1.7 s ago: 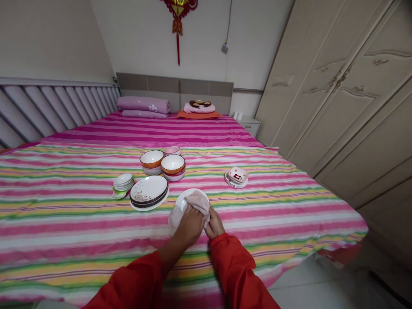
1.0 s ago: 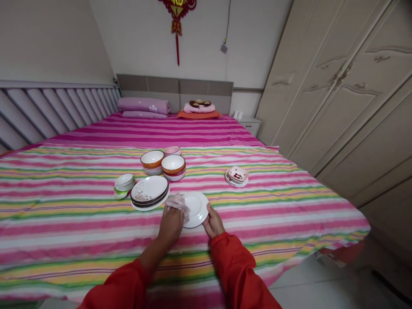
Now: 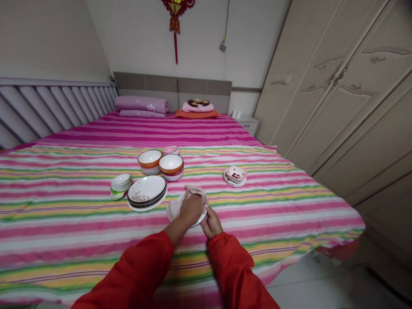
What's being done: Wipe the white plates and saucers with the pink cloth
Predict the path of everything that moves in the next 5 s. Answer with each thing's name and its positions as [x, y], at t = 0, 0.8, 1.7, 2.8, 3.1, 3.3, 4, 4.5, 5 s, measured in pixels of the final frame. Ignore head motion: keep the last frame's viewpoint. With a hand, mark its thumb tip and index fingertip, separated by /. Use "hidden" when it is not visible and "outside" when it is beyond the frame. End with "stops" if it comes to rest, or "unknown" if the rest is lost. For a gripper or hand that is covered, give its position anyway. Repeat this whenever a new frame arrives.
pale pink cloth: [189, 200] [182, 210] [184, 212] [187, 207] [182, 201] [175, 207] [186, 208] [175, 207] [174, 225]
white plate with dark brown flowers: [192, 210] [193, 208] [192, 208] [190, 208] [192, 211] [192, 210] [190, 209] [191, 209] [181, 207]
left hand: [203, 200]/[203, 199] [197, 218]/[199, 220] [198, 223]/[200, 223] [204, 212]/[206, 207] [195, 199]/[196, 198] [184, 206]/[185, 208] [204, 208]/[206, 202] [182, 207]/[187, 206] [170, 200]/[180, 199]
right hand: [204, 203]/[201, 200] [205, 202]/[199, 200] [206, 202]/[199, 200] [203, 203]/[199, 200] [204, 203]/[199, 200] [204, 202]/[199, 198] [203, 203]/[200, 200] [204, 202]/[198, 201] [177, 222]/[174, 210]

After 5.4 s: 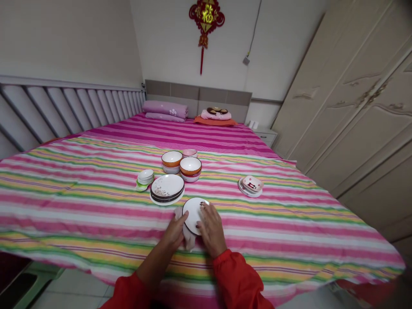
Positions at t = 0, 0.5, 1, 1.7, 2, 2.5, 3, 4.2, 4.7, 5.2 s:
pale pink cloth: [187, 234] [189, 234] [192, 209] [200, 205] [195, 206] [201, 212] [195, 204] [193, 210] [201, 210] [194, 208]
white plate with dark brown flowers: [196, 215] [201, 214] [207, 209] stops
left hand: [191, 210]/[192, 209] [192, 206]/[192, 206] [196, 209]/[197, 204] [210, 219]/[216, 209] [197, 218]/[201, 204] [213, 231]/[218, 219] [198, 215]/[202, 202] [195, 224]/[199, 209] [213, 225]/[218, 213] [195, 220]/[198, 207]
right hand: [199, 222]/[201, 208] [215, 205]/[209, 203] [221, 204]/[214, 201] [220, 205]/[213, 202] [219, 206]/[213, 202] [219, 205]/[210, 205] [220, 206]/[214, 201] [221, 206]/[214, 201] [220, 206]/[211, 204] [221, 206]/[214, 201]

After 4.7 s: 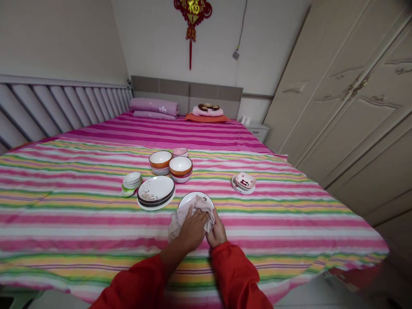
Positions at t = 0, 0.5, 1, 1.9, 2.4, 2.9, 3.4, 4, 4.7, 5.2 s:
pale pink cloth: [193, 213] [185, 210] [192, 216] [175, 239] [173, 229] [180, 218] [180, 218] [181, 218] [174, 224] [178, 224]
white plate with dark brown flowers: [196, 211] [197, 213] [196, 212] [193, 219] [192, 218] [211, 185] [217, 177] stops
white plate with faint floral pattern: [156, 189] [156, 189] [156, 189] [156, 189] [156, 189] [156, 189] [156, 189] [156, 189] [156, 189] [172, 192]
left hand: [205, 228]/[210, 214] [187, 224]/[190, 209] [203, 235]/[209, 221] [186, 206]/[195, 203] [179, 204]/[182, 206] [174, 205]/[180, 206] [171, 204]/[180, 206] [173, 204]/[182, 204] stops
right hand: [212, 207]/[203, 206] [213, 207]/[206, 202] [212, 207]/[202, 206] [210, 208]/[204, 208] [205, 208]/[205, 219] [222, 185]/[221, 191] [225, 179]/[225, 180] [214, 178]/[214, 183] [172, 190]/[172, 192] [186, 193]/[191, 193]

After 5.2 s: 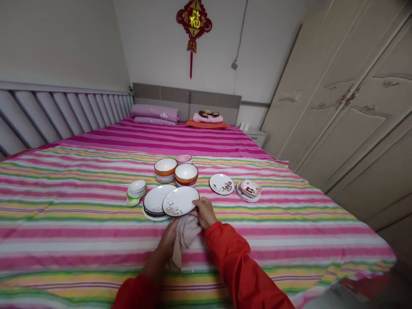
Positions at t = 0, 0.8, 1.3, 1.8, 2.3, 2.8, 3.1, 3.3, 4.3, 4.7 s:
pale pink cloth: [185, 234] [179, 233] [200, 215] [196, 207] [193, 225] [196, 209] [185, 220] [186, 225] [185, 218] [197, 226]
white plate with faint floral pattern: [180, 201] [204, 215] stops
left hand: [181, 215]/[186, 211] [173, 209]/[175, 208] [212, 230]/[215, 224] [208, 216]/[208, 213] [203, 242]/[208, 234] [209, 217]/[207, 217] [197, 228]/[195, 227] [198, 242]/[200, 239] [196, 222]/[195, 221] [207, 240]/[212, 233]
right hand: [193, 202]/[198, 202] [215, 221]/[216, 212] [215, 223]/[215, 214] [215, 223]/[215, 213] [215, 221]/[214, 213] stops

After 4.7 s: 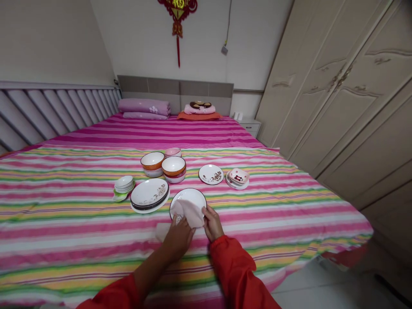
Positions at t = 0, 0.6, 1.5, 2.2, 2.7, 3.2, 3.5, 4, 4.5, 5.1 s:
pale pink cloth: [184, 215] [178, 201] [175, 231] [179, 210] [185, 204] [173, 215] [184, 214] [174, 210] [182, 218] [178, 206]
left hand: [194, 228]/[200, 221] [189, 205]/[188, 205] [178, 205]/[176, 206] [185, 218]/[189, 206] [198, 209]/[199, 199] [186, 232]/[188, 220] [199, 225]/[205, 214] [185, 213]/[186, 203] [194, 234]/[199, 222] [190, 208]/[191, 199]

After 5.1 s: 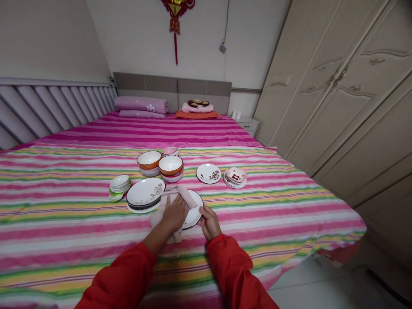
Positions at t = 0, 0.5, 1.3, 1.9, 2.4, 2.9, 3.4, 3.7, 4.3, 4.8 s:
pale pink cloth: [175, 206] [170, 220] [167, 215] [173, 219] [164, 216] [186, 201] [195, 195] [181, 202] [187, 213] [196, 198]
white plate with faint floral pattern: [185, 209] [185, 209] [185, 211] [187, 213] [185, 208] [191, 198] [196, 201] [197, 202] [198, 202] [195, 204]
left hand: [187, 207]/[188, 198] [186, 233]/[190, 222] [181, 224]/[181, 211] [169, 227]/[177, 225] [172, 203]/[172, 198] [200, 211]/[202, 201] [205, 197]/[204, 198] [190, 200]/[188, 205] [198, 233]/[199, 222] [210, 206]/[211, 203]
right hand: [199, 207]/[197, 203] [198, 208]/[196, 204] [199, 208]/[197, 205] [201, 205]/[195, 204] [192, 213]/[192, 210] [199, 207]/[199, 202] [205, 207]/[206, 201] [207, 205]/[207, 201] stops

